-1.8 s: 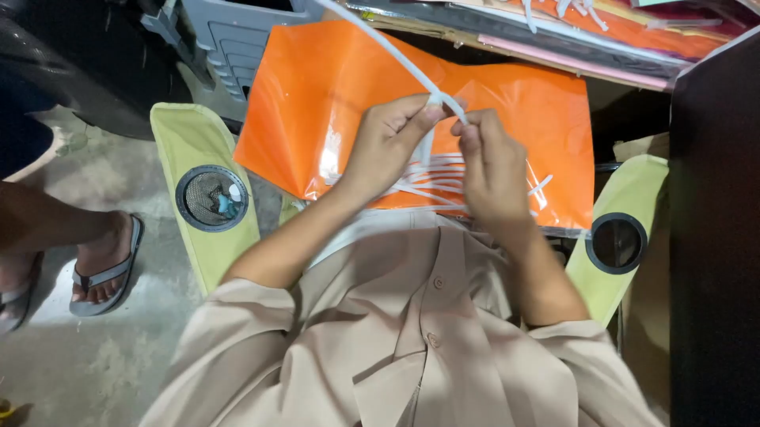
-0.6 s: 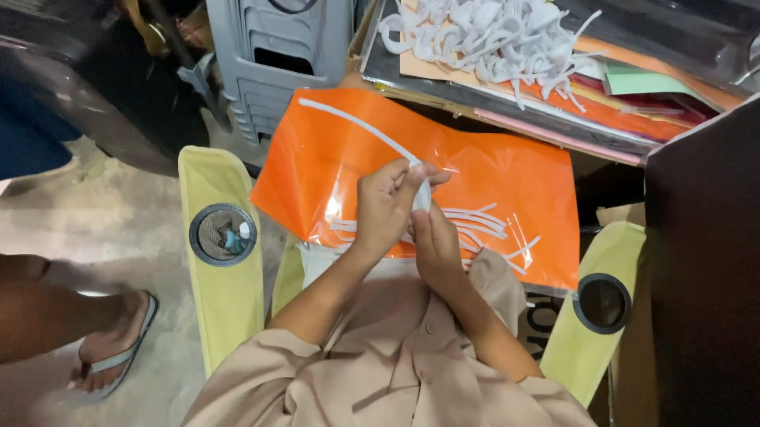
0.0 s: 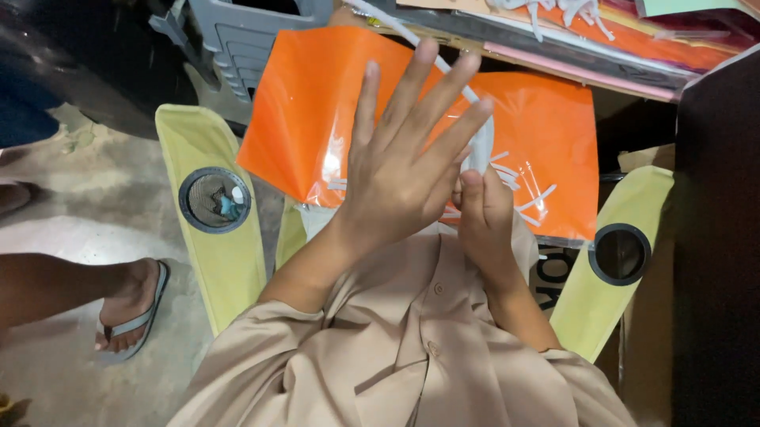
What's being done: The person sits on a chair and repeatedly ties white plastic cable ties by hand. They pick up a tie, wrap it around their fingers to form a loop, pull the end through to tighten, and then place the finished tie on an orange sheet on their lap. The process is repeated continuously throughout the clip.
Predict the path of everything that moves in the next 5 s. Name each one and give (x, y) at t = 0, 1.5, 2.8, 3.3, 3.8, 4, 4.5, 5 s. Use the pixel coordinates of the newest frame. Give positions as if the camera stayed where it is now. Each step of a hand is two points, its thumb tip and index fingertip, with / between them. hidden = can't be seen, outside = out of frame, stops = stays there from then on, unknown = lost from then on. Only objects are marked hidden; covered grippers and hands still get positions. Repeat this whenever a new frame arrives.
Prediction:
white pipe-cleaner petal with stem: (480, 145) (477, 161) (414, 167) (394, 167) (458, 172) (462, 189) (475, 168) (473, 171)
left hand: (462, 138)/(491, 101) (477, 173)/(486, 160) (449, 152)/(448, 84) (411, 149)/(411, 74) (429, 163)/(442, 162) (472, 193)/(458, 206) (452, 168)/(446, 190) (448, 171)/(435, 194)
right hand: (473, 172)/(468, 200) (456, 190)/(448, 217) (447, 196)/(435, 175) (452, 172)/(442, 165) (516, 177)/(523, 180) (517, 169)/(510, 181) (532, 180)/(552, 142) (517, 170)/(516, 157)

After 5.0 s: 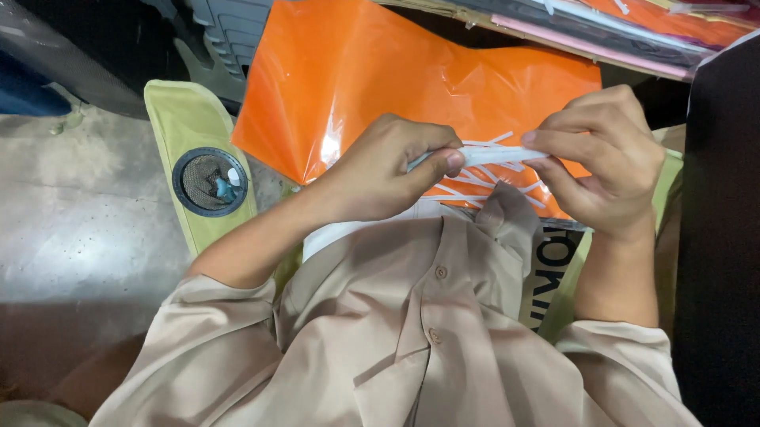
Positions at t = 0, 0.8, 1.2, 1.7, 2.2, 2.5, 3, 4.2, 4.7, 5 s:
white pipe-cleaner petal with stem: (484, 154) (468, 169) (449, 126) (468, 163) (448, 120) (438, 102) (456, 147) (478, 163) (504, 205) (463, 198)
left hand: (458, 153)/(443, 178) (452, 167)/(447, 178) (451, 131)/(467, 131) (467, 163)/(454, 172) (455, 122)/(450, 130) (443, 107)/(442, 108) (459, 160)/(462, 175) (470, 159)/(484, 171) (475, 200)/(479, 203) (479, 202)/(479, 217)
right hand: (531, 153)/(530, 139) (502, 98)/(486, 131) (466, 127)/(467, 134) (489, 125)/(484, 147) (478, 119)/(475, 136) (462, 137)/(460, 156) (480, 144)/(477, 166) (484, 180)/(487, 194) (513, 200)/(520, 227) (506, 208)/(627, 202)

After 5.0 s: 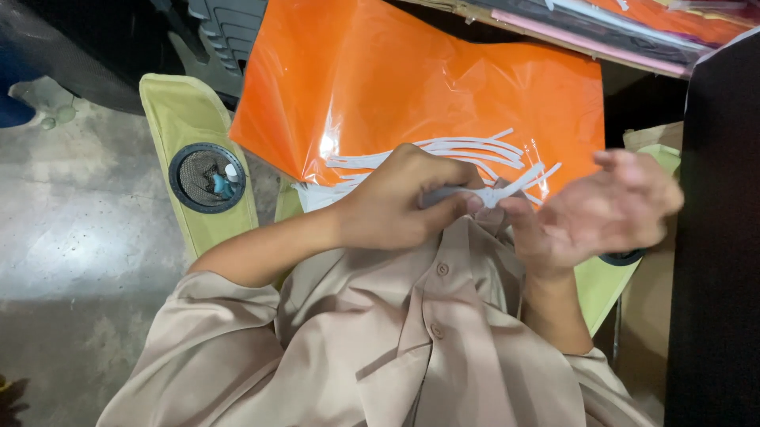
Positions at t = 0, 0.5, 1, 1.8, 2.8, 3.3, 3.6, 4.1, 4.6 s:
white pipe-cleaner petal with stem: (465, 195) (485, 189) (455, 132) (453, 171) (462, 179) (464, 184) (456, 186) (448, 188) (446, 188)
left hand: (482, 198)/(482, 213) (462, 194)/(457, 202) (461, 137)/(460, 78) (445, 183)/(443, 186) (458, 202)/(458, 204) (452, 186)/(450, 199) (442, 194)/(447, 207) (430, 190)/(448, 200) (431, 188)/(449, 198)
right hand: (509, 205)/(633, 198) (497, 207)/(495, 176) (491, 158)/(490, 160) (453, 182)/(457, 197) (468, 182)/(469, 202) (484, 178)/(480, 204) (479, 186)/(467, 188) (465, 190)/(469, 175) (480, 174)/(484, 191)

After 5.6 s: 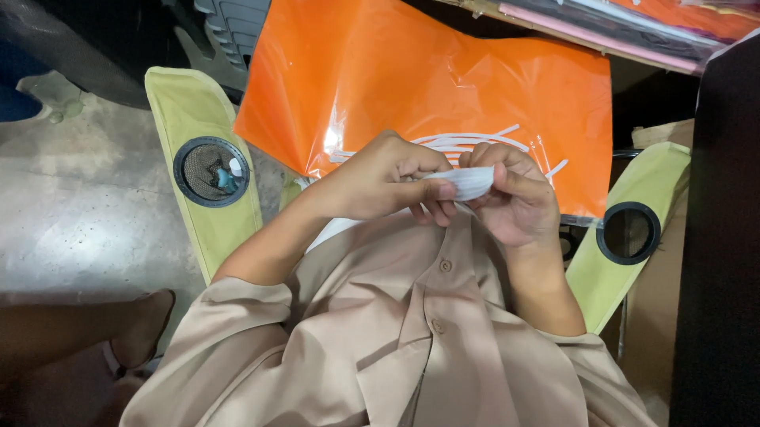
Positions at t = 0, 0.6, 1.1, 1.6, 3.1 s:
white pipe-cleaner petal with stem: (463, 183) (470, 185) (468, 193) (462, 164) (477, 188)
left hand: (456, 188)/(454, 204) (449, 199)/(454, 216) (436, 196)/(480, 179) (441, 177)/(473, 174) (475, 205)/(465, 232)
right hand: (490, 166)/(481, 183) (509, 159)/(494, 175) (499, 166)/(485, 183) (501, 148)/(474, 130) (458, 209)/(471, 142)

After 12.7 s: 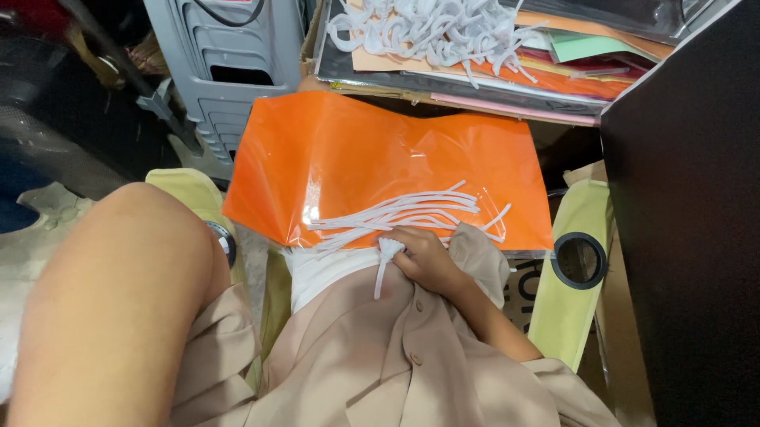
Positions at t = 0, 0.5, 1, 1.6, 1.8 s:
white pipe-cleaner petal with stem: (387, 250) (387, 251) (422, 217) (451, 222) (444, 229)
right hand: (389, 246)/(377, 241) (389, 246)/(377, 242) (415, 206)/(407, 188) (437, 204)/(439, 177) (433, 206)/(430, 191)

